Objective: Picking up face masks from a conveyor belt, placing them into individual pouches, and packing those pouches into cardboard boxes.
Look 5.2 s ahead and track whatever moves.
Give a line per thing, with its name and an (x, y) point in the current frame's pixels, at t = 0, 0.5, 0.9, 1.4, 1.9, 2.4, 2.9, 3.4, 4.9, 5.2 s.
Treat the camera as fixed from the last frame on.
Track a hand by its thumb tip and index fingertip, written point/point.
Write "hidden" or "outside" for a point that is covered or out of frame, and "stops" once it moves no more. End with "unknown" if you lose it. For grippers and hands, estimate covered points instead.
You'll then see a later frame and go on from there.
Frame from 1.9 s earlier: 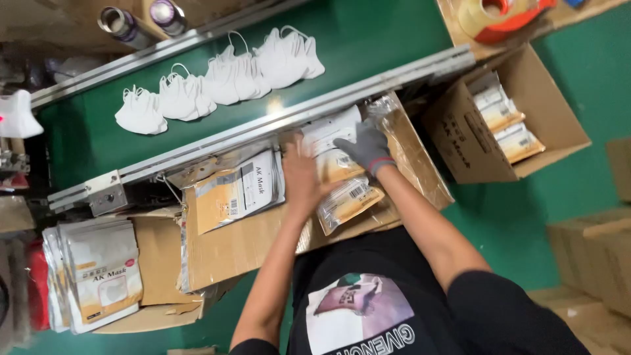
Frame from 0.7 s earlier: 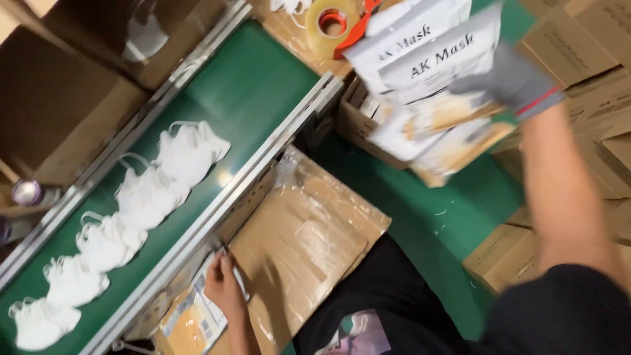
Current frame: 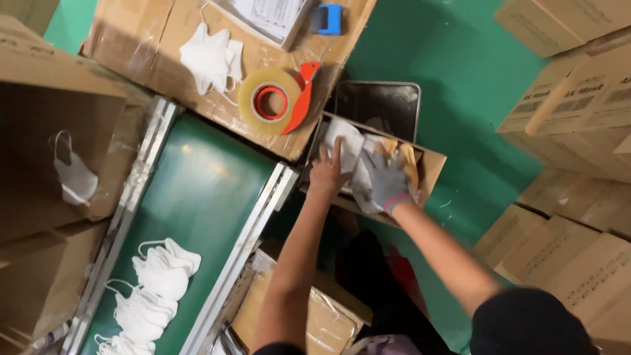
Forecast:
bunch of filled mask pouches: (370, 166) (369, 175) (372, 179) (372, 183) (371, 181) (372, 156) stops
printed paper slip: hidden hidden hidden (277, 15) (273, 4) (351, 163) (345, 168) (338, 172) stops
small cardboard box: (375, 173) (375, 173) (375, 173) (375, 173) (375, 173) (382, 170) (402, 153) (368, 160) stops
stack of white face masks: (166, 268) (166, 268) (166, 268) (166, 268) (166, 268) (166, 268) (166, 268) (197, 169) (162, 278) (170, 266)
left hand: (351, 175)/(341, 139) (354, 175)/(336, 145) (331, 126)/(328, 129) (286, 8)/(278, 10) (273, 3)/(272, 13) (341, 168)/(328, 140) (388, 161)/(368, 136) (213, 250)/(200, 246) (176, 287)/(171, 287) (175, 266)/(167, 270)
right hand: (361, 193)/(360, 156) (371, 182)/(365, 158) (374, 194)/(373, 167) (377, 203)/(378, 172) (379, 200)/(379, 172) (417, 197)/(418, 178) (390, 142)/(386, 127) (192, 156)/(203, 104) (182, 249)/(182, 231) (190, 242)/(183, 218)

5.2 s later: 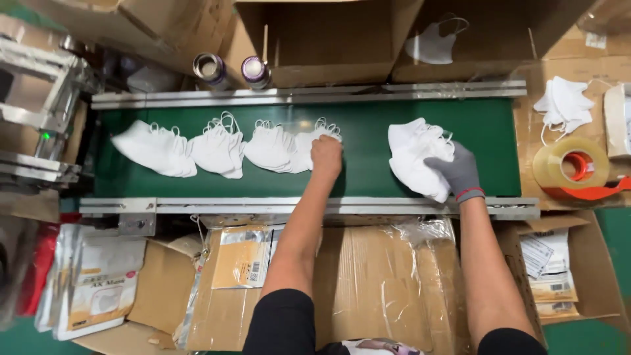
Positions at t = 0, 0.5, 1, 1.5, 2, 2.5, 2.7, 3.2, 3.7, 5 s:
stack of white face masks: (420, 158) (407, 171) (410, 171) (403, 185) (403, 189) (381, 183) (448, 144) (363, 255) (360, 278) (344, 280)
white and orange mask pouch: (248, 258) (248, 258) (248, 258) (248, 258) (248, 258) (248, 258) (248, 258) (248, 258) (270, 257) (284, 271)
left hand: (330, 149)/(324, 144) (376, 185)/(370, 157) (381, 184)/(369, 155) (376, 164)/(369, 158) (377, 178)/(374, 171) (390, 183)/(377, 155) (373, 230)/(367, 220) (314, 238)/(312, 239) (312, 245)/(305, 243) (324, 261)/(321, 255)
right hand: (423, 161)/(432, 144) (399, 180)/(413, 137) (406, 176)/(411, 148) (408, 189)/(416, 168) (406, 168)/(401, 153) (379, 187)/(382, 158) (399, 186)/(407, 160) (392, 232)/(392, 210) (386, 253)/(387, 233) (359, 243)/(361, 237)

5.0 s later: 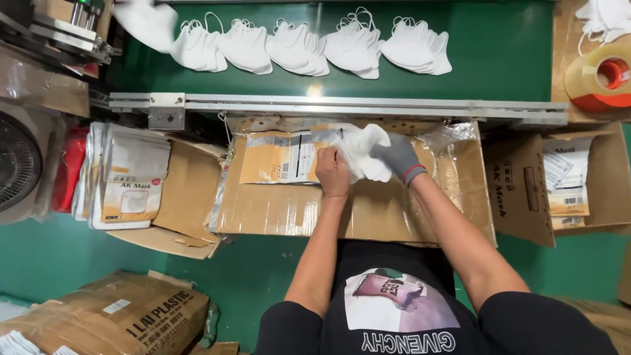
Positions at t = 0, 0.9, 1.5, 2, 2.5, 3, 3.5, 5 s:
white and orange mask pouch: (301, 156) (384, 127) (391, 147) (406, 153) stops
stack of white face masks: (416, 48) (416, 48) (416, 48) (416, 48) (428, 35) (392, 32) (422, 29) outside
left hand: (339, 154)/(337, 148) (381, 169)/(380, 175) (377, 119)/(372, 123) (370, 115)/(364, 106) (430, 90)/(424, 66) (370, 77)/(367, 73) (339, 58)/(335, 54) (292, 124)/(289, 127)
right hand: (373, 148)/(374, 145) (389, 141)/(393, 118) (379, 130)/(382, 131) (486, 73)/(494, 76) (434, 45)/(450, 39) (397, 39)/(408, 26) (419, 45)/(426, 33) (381, 80)/(385, 62)

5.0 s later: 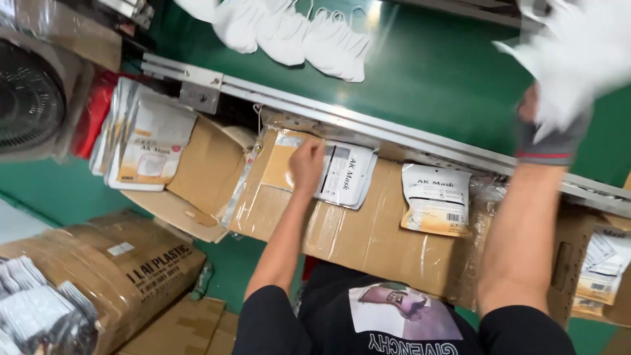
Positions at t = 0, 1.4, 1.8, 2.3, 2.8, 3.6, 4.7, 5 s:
stack of white face masks: (572, 54) (468, 132) (469, 100) (468, 99) (453, 144) (395, 169) (408, 179) hidden
white and orange mask pouch: (317, 170) (317, 170) (317, 170) (317, 170) (310, 168) (302, 164) (401, 141) (398, 156)
left hand: (328, 144)/(323, 146) (470, 156)/(482, 105) (451, 125)/(462, 90) (462, 110)/(461, 79) (334, 170)/(331, 166) (333, 161)/(331, 158) (397, 194)/(391, 184) (385, 179)/(394, 172)
right hand: (437, 126)/(448, 107) (465, 141)/(467, 118) (457, 114)/(493, 79) (467, 111)/(479, 86) (463, 151)/(470, 138) (403, 179)/(411, 162) (406, 183)/(408, 173) (395, 187)/(395, 171)

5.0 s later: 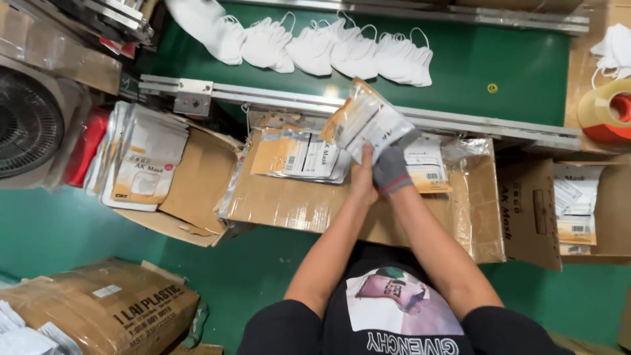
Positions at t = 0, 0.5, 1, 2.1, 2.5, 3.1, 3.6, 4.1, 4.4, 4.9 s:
white and orange mask pouch: (367, 123) (365, 161) (386, 175) (416, 210) stops
stack of white face masks: (404, 59) (404, 59) (404, 59) (392, 57) (395, 56) (394, 75) (390, 54) (335, 79) (340, 73) outside
left hand: (360, 146)/(368, 145) (358, 134)/(355, 131) (392, 136)/(385, 139) (361, 80)/(352, 63) (365, 86)/(355, 67) (385, 96)/(381, 87) (369, 88)/(365, 82) (338, 93)/(328, 82) (342, 77)/(311, 51) (316, 156)/(317, 152)
right hand: (369, 150)/(367, 136) (391, 148)/(399, 138) (392, 162)/(390, 159) (392, 65)/(398, 64) (399, 62)/(408, 59) (397, 79)/(405, 77) (377, 76)/(386, 60) (359, 82)/(359, 56) (351, 88)/(353, 65) (399, 35)/(390, 25)

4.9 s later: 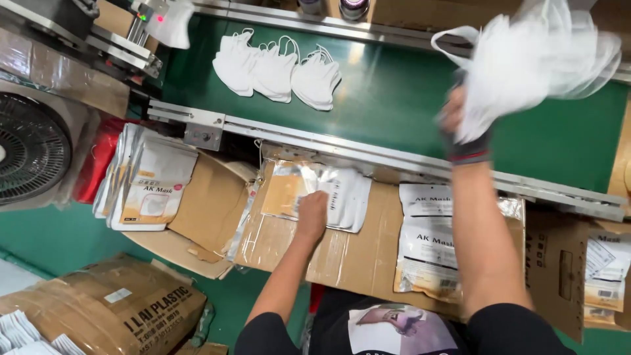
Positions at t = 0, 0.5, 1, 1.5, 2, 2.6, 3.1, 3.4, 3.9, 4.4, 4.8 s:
stack of white face masks: (532, 64) (375, 179) (349, 205) (373, 206) hidden hidden hidden hidden hidden hidden hidden
white and orange mask pouch: (306, 194) (300, 207) (297, 205) (375, 166) (370, 223) (376, 253) (403, 231) (509, 244) (427, 242) stops
stack of white face masks: (317, 81) (317, 81) (317, 81) (317, 81) (317, 81) (317, 81) (317, 81) (317, 81) (317, 81) (394, 81) (432, 89)
left hand: (326, 202)/(328, 197) (326, 203)/(325, 202) (326, 206)/(323, 203) (365, 209)/(355, 198) (358, 226)/(347, 219) (368, 217)/(362, 215) (364, 191)/(363, 197) (418, 283)/(410, 273) (335, 155)/(334, 155) (346, 112)/(342, 110) (349, 110)/(337, 105)
right hand: (430, 104)/(421, 83) (384, 179)/(384, 169) (357, 201)/(355, 197) (394, 191)/(388, 182) (380, 226)/(377, 216) (377, 236)/(374, 222) (418, 256)/(421, 237) (534, 245)/(525, 220) (472, 141)/(482, 147) (375, 102)/(390, 96) (429, 111)/(434, 102)

